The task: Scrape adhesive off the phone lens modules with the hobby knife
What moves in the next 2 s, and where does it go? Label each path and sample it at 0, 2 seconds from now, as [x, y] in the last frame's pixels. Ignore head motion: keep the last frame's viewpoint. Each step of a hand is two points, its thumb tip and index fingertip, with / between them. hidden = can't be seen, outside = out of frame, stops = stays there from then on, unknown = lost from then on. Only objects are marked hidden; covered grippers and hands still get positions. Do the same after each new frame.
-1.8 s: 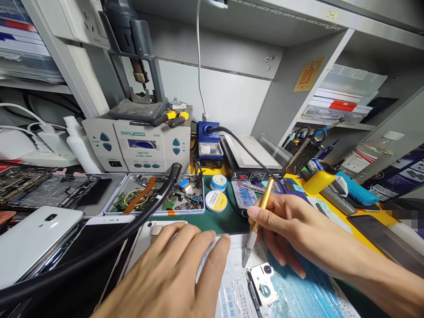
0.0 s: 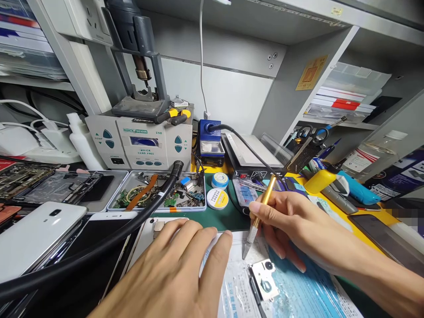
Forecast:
gold-handled hobby knife: [260, 216] [278, 242]
left hand: [209, 279]/[226, 240] [241, 296]/outside
right hand: [243, 213]/[268, 242] [255, 222]/[269, 277]

